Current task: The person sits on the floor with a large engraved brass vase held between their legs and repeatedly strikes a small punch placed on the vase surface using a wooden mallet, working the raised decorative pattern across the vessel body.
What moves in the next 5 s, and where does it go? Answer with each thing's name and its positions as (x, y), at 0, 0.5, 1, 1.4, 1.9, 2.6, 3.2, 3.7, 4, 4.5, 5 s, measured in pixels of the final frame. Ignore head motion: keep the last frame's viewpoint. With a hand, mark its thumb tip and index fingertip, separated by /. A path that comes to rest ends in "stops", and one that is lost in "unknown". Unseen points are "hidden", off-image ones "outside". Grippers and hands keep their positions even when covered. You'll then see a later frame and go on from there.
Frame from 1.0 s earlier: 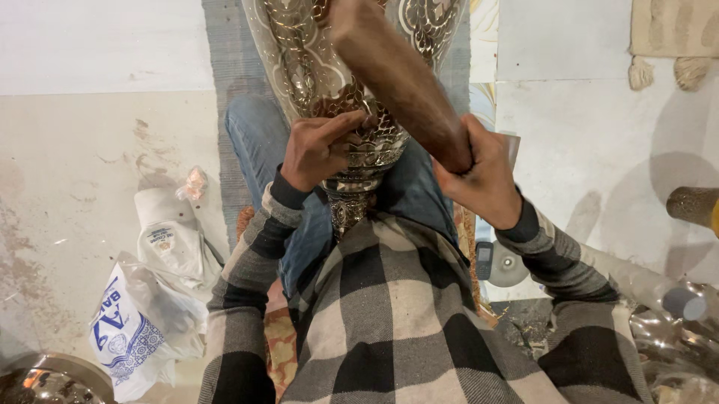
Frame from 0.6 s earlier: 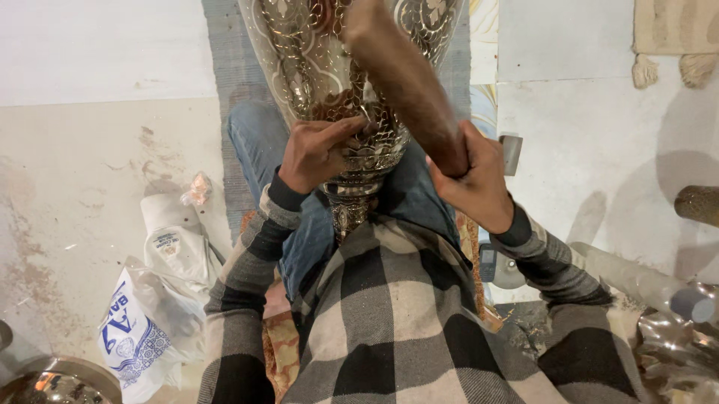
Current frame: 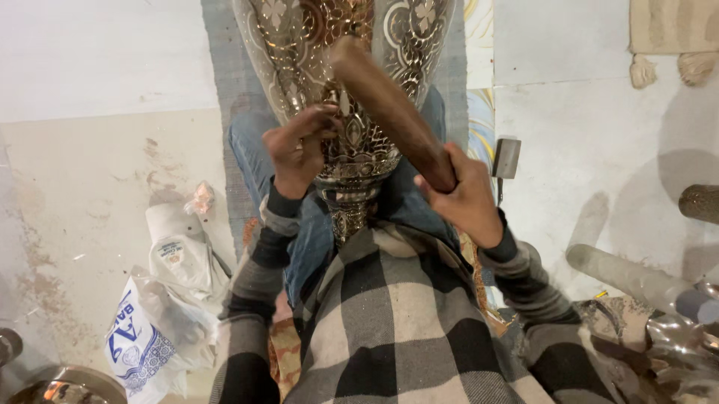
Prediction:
flat wooden mallet: (395, 114) (425, 131) (320, 111) (310, 106) (312, 107) (311, 104) (293, 74) (308, 81) (313, 98) (317, 105) (344, 95)
small metal punch: (334, 110) (304, 134) hidden hidden hidden hidden (332, 122) hidden hidden hidden (347, 128)
left hand: (327, 120)/(329, 103) (309, 132)/(309, 117) (319, 131)/(322, 111) (324, 133)/(332, 119) (316, 135)/(325, 116) (320, 133)/(322, 114) (320, 130)/(322, 113) (321, 136)/(331, 117) (320, 133)/(332, 113) (321, 135)/(337, 119) (322, 142)/(340, 121)
right hand: (423, 178)/(438, 162) (403, 207)/(414, 184) (427, 141)/(412, 103) (421, 144)/(397, 94) (419, 143)/(405, 104) (417, 146)/(405, 103) (403, 136)/(400, 100) (420, 151)/(410, 111) (412, 150)/(406, 111) (415, 151)/(406, 112) (414, 163)/(418, 131)

